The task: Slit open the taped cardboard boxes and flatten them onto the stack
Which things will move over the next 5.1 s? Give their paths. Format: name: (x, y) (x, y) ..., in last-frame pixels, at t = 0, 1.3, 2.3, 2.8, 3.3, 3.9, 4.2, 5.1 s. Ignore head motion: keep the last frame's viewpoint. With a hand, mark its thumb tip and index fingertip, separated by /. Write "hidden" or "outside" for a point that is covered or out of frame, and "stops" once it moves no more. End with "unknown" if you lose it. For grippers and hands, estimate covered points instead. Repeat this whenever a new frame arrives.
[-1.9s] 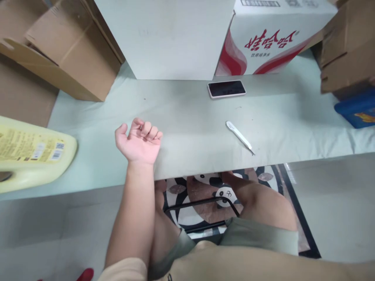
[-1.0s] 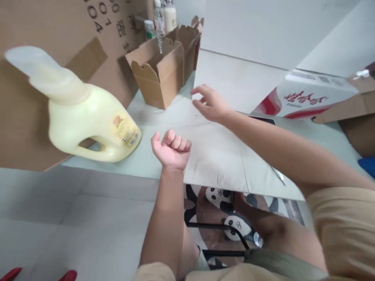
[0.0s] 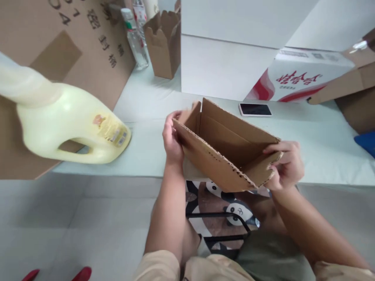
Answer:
small brown cardboard box: (226, 148) (228, 133) (224, 137) (240, 103) (234, 132) (230, 132) (239, 132) (240, 131)
white utility knife: (278, 153) (278, 153) (278, 153) (278, 153) (278, 153) (264, 146) (336, 144) (334, 162)
left hand: (160, 119)/(177, 114) (205, 119)/(202, 115) (207, 119)/(207, 116) (208, 121)/(217, 135) (226, 136)/(223, 121) (231, 139)/(227, 130) (238, 141)/(236, 131) (242, 139)/(237, 131)
right hand: (266, 163)/(270, 167) (276, 150)/(271, 129) (275, 140)/(260, 143) (286, 154)/(268, 143) (263, 162)/(254, 154) (263, 150)/(266, 145) (314, 139)/(321, 144) (303, 153)/(298, 151)

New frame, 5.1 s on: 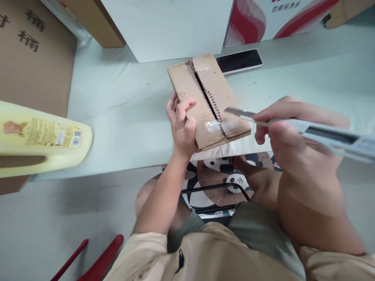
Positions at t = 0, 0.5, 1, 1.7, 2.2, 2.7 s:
white utility knife: (311, 131) (311, 138) (309, 138) (306, 141) (303, 142) (308, 148)
right hand: (259, 125)/(254, 123) (259, 126)/(255, 130) (257, 128)/(254, 132) (255, 127)/(252, 133) (251, 130)/(247, 136) (255, 133)/(249, 140)

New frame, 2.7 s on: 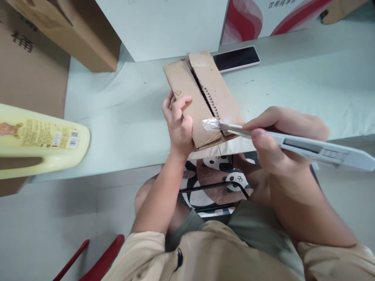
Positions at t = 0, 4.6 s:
small brown cardboard box: (204, 100) (208, 144)
left hand: (186, 119)/(190, 101) (151, 115)/(169, 114)
right hand: (249, 132)/(244, 139) (261, 100)/(249, 85)

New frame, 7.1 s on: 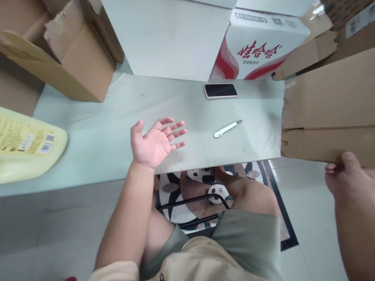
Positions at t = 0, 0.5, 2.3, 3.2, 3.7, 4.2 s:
small brown cardboard box: (331, 109) (310, 50) hidden hidden hidden hidden
small brown cardboard box with clear tape: (67, 59) (67, 59) (194, 126) (187, 99) (202, 121) (186, 129)
left hand: (141, 117)/(170, 123) (160, 112)/(180, 123) (144, 118)/(159, 119) unknown
right hand: (331, 156)/(355, 160) (292, 90)/(297, 84) (220, 136)/(233, 113) (227, 147)/(215, 124) (227, 146)/(218, 142) (219, 151)/(210, 149)

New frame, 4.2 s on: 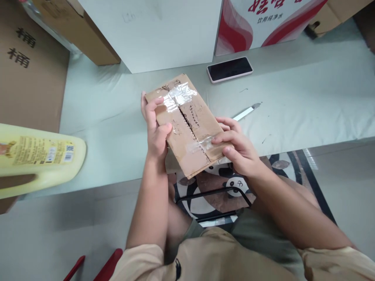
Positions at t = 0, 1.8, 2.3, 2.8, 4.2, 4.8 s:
small brown cardboard box with clear tape: (186, 125) (187, 124) (187, 124) (187, 122) (209, 101) (208, 103)
white utility knife: (244, 112) (241, 171) (249, 173) (311, 114) hidden hidden
left hand: (170, 121)/(162, 103) (164, 116)/(166, 107) (164, 117)/(166, 107) (159, 115)/(160, 107) (162, 121)/(179, 117) (160, 119)/(171, 128)
right hand: (221, 151)/(211, 148) (243, 171)/(235, 178) (246, 165)/(238, 174) (308, 130)/(272, 124) (227, 137)/(229, 112) (255, 115)/(249, 121)

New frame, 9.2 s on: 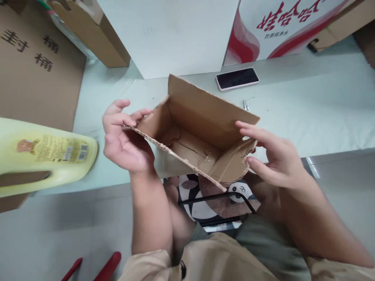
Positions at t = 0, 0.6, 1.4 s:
small brown cardboard box with notched flaps: (196, 137) (197, 137) (201, 109)
left hand: (106, 123)/(133, 125) (128, 125)/(148, 132) unknown
right hand: (243, 156)/(236, 133) (237, 146)/(261, 107) (258, 148)/(242, 112)

